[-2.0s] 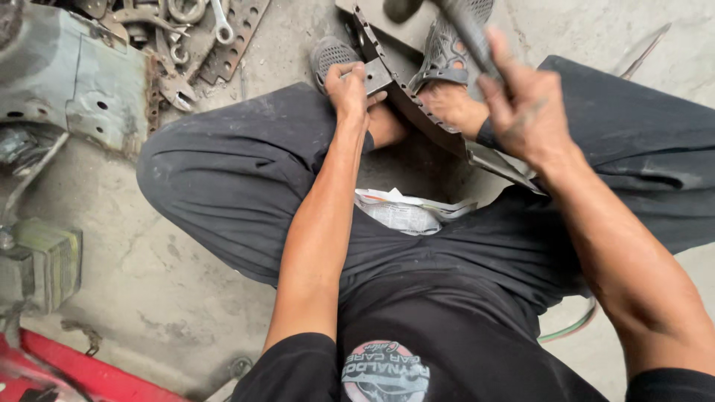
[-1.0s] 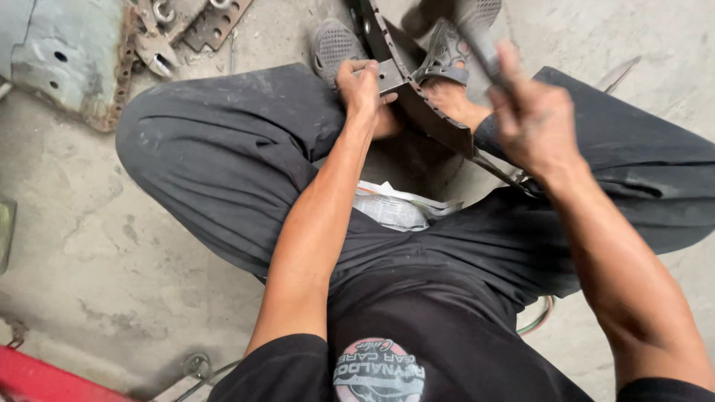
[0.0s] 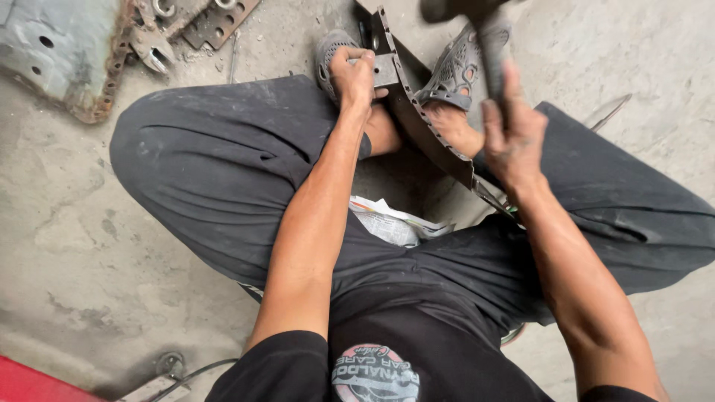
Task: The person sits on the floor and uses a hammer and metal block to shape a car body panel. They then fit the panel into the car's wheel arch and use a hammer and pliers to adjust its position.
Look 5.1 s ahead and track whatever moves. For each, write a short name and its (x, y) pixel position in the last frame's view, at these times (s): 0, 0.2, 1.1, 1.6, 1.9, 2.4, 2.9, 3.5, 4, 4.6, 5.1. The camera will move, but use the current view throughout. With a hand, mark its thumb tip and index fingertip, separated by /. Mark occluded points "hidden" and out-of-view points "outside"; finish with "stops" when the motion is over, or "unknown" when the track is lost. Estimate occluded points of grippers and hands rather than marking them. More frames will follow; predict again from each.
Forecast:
ball-peen hammer: (493, 58) (457, 67) (446, 56) (447, 45) (442, 47) (449, 61) (458, 75) (485, 82) (480, 88) (489, 93) (489, 106)
small metal block with a hole: (382, 70) (378, 63) (371, 43) (365, 28) (364, 31) (370, 42) (374, 63) (379, 90) (385, 99) (396, 111) (403, 120)
left hand: (370, 43)/(368, 47) (369, 38)/(366, 41) (356, 14)/(354, 16) (351, 1)/(351, 6) outside/(349, 5) (357, 12)/(354, 15) (361, 37)/(360, 38) (366, 68)/(367, 67) (373, 79)/(374, 76) (384, 90)/(385, 90) (393, 99)/(396, 98)
right hand: (485, 106)/(500, 67) (468, 104)/(478, 71) (449, 95)/(461, 57) (448, 93)/(459, 54) (442, 90)/(456, 43) (451, 100)/(460, 55) (458, 115)/(468, 71) (485, 120)/(495, 78) (489, 123)/(491, 85) (501, 120)/(500, 82) (513, 123)/(508, 90)

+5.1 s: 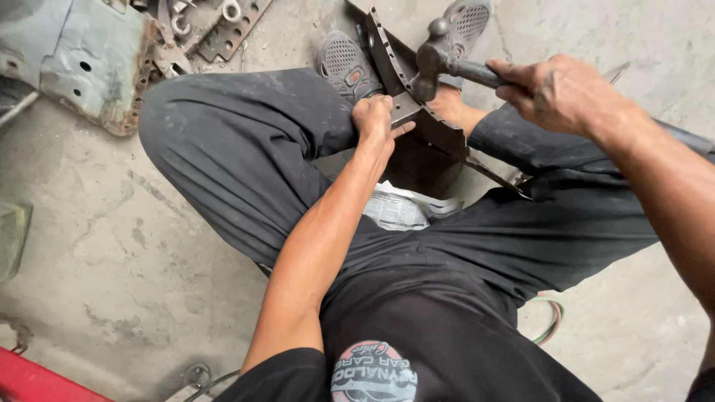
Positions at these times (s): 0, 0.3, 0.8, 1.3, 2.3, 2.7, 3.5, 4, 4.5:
ball-peen hammer: (477, 74) (537, 22) (498, 38) (573, 5) outside stops
small metal block with a hole: (402, 108) (411, 114) (417, 120) (395, 111) outside stops
curved gray car body panel: (425, 121) (425, 121) (425, 121) (425, 121) (421, 112) (420, 106) outside hidden hidden
left hand: (391, 91)/(394, 91) (398, 97)/(404, 95) (405, 103)/(414, 102) (380, 103)/(384, 100) (307, 37)/(304, 20) (286, 60)/(277, 31) outside outside outside
right hand: (506, 93)/(497, 63) (538, 53)/(540, 34) (524, 75)/(511, 42) (565, 32)/(579, 1) (450, 146)/(460, 134) (460, 93)/(464, 76) unknown

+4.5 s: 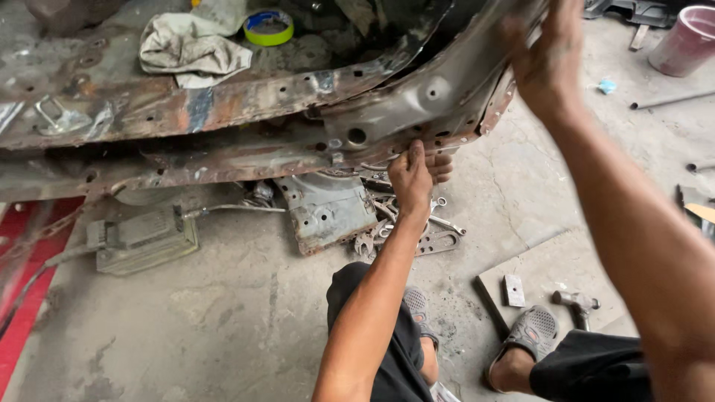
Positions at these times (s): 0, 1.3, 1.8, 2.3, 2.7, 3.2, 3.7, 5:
curved gray car body panel: (458, 80) (377, 79) (386, 79) (380, 76) (403, 76) (409, 75) (384, 86) (367, 86)
left hand: (418, 142)/(436, 152) (280, 132)/(262, 155) (300, 136)/(294, 125) (295, 132)/(285, 143) (311, 124)/(301, 114) (311, 123)/(306, 133) (287, 133)/(272, 153) (277, 143)/(255, 162)
right hand: (506, 19)/outside (410, 100)/(459, 50) (415, 102)/(457, 50) (414, 98)/(456, 46) (413, 100)/(464, 42) (418, 101)/(473, 47) (407, 117)/(453, 58) (398, 122)/(444, 59)

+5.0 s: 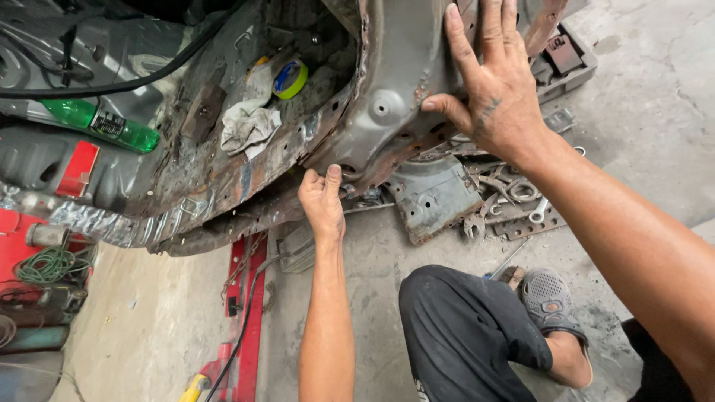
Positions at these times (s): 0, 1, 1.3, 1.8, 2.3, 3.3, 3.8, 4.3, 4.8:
curved gray car body panel: (397, 76) (431, 44) (433, 45) (433, 47) (429, 51) (421, 52) (409, 52) (401, 60) (398, 60)
left hand: (334, 165)/(325, 186) (356, 145)/(362, 145) (356, 148)/(361, 145) (355, 151)/(360, 149) (356, 150)/(358, 159) (353, 151)/(351, 162) (347, 153)/(345, 158) (343, 156)/(338, 149) (336, 153)/(330, 172)
right hand: (427, 107)/(452, 12) (452, 90)/outside (455, 88)/outside (456, 90)/outside (452, 92)/outside (442, 96)/outside (434, 99)/(461, 4) (431, 100)/(456, 10) (428, 101)/(450, 15)

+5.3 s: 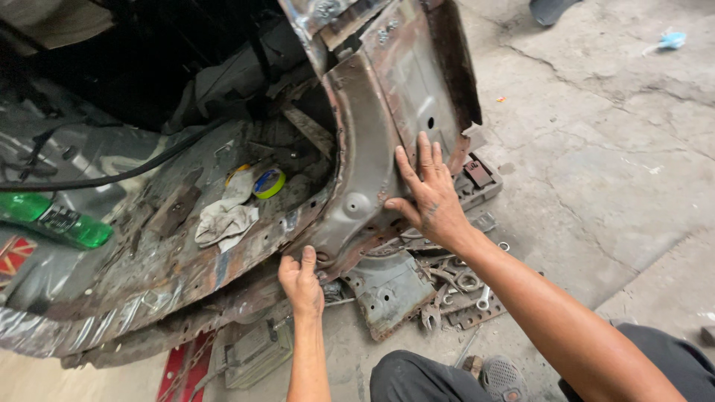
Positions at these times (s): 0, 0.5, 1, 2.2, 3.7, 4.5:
curved gray car body panel: (362, 176) (377, 169) (377, 170) (376, 204) (382, 201) (392, 186)
left hand: (309, 246)/(306, 257) (318, 244)/(314, 262) (320, 245)/(319, 248) (309, 257)/(305, 269) (314, 258)/(309, 279) (313, 254)/(318, 258)

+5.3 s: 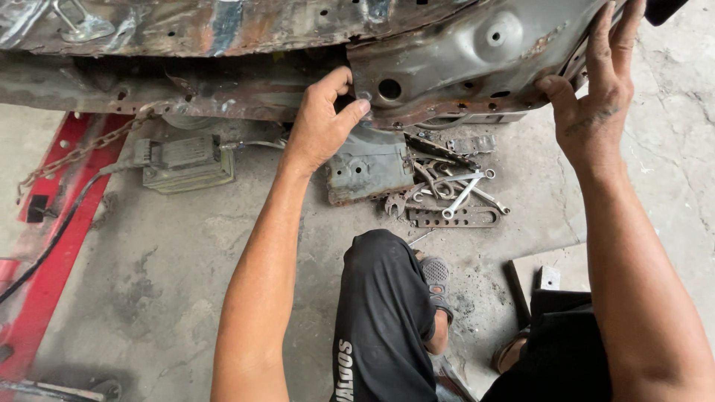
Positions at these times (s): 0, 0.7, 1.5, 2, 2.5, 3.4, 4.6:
curved gray car body panel: (523, 22) (526, 14) (522, 15) (511, 22) (509, 19) (508, 17) (491, 35)
left hand: (365, 105)/(366, 94) (372, 103)/(368, 83) (363, 90)/(357, 94) (359, 94)/(357, 89) (353, 89)/(348, 94) (355, 91)/(353, 83) (354, 81)/(341, 81)
right hand: (539, 79)/(609, 13) (549, 81)/(600, 13) (537, 78)/(594, 17) (532, 84)/(586, 16) (532, 82)/(587, 18) (531, 80)/(586, 15) (522, 87)/(572, 31)

